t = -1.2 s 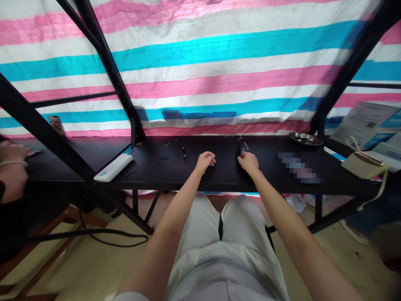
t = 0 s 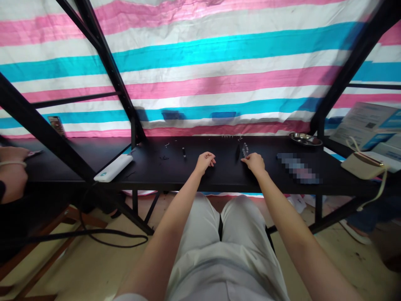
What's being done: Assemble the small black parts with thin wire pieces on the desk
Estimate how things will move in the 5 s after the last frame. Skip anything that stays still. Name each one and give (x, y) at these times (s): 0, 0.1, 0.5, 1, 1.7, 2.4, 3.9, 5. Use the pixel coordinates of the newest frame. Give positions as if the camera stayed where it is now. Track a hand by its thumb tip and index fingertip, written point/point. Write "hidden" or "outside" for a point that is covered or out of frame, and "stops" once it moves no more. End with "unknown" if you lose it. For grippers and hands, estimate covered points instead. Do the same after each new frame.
small black part with a light band: (184, 153) (184, 153) (184, 153) (184, 153) (196, 153) (209, 152) (214, 158) (238, 153)
thin wire piece: (242, 159) (243, 159) (240, 158) (219, 151) (220, 152) (216, 155) hidden hidden
left hand: (214, 156)/(215, 158) (214, 156)/(214, 157) (214, 157)/(214, 158) (205, 155)/(194, 142) (195, 152)/(183, 149) (212, 151)/(211, 151) (215, 154)/(213, 160) (216, 157)/(216, 157)
right hand: (242, 160)/(245, 161) (242, 160)/(246, 161) (241, 158)/(242, 161) (220, 152)/(218, 155) (221, 152)/(220, 156) (218, 156)/(216, 156) (216, 161)/(215, 160) (237, 159)/(238, 161)

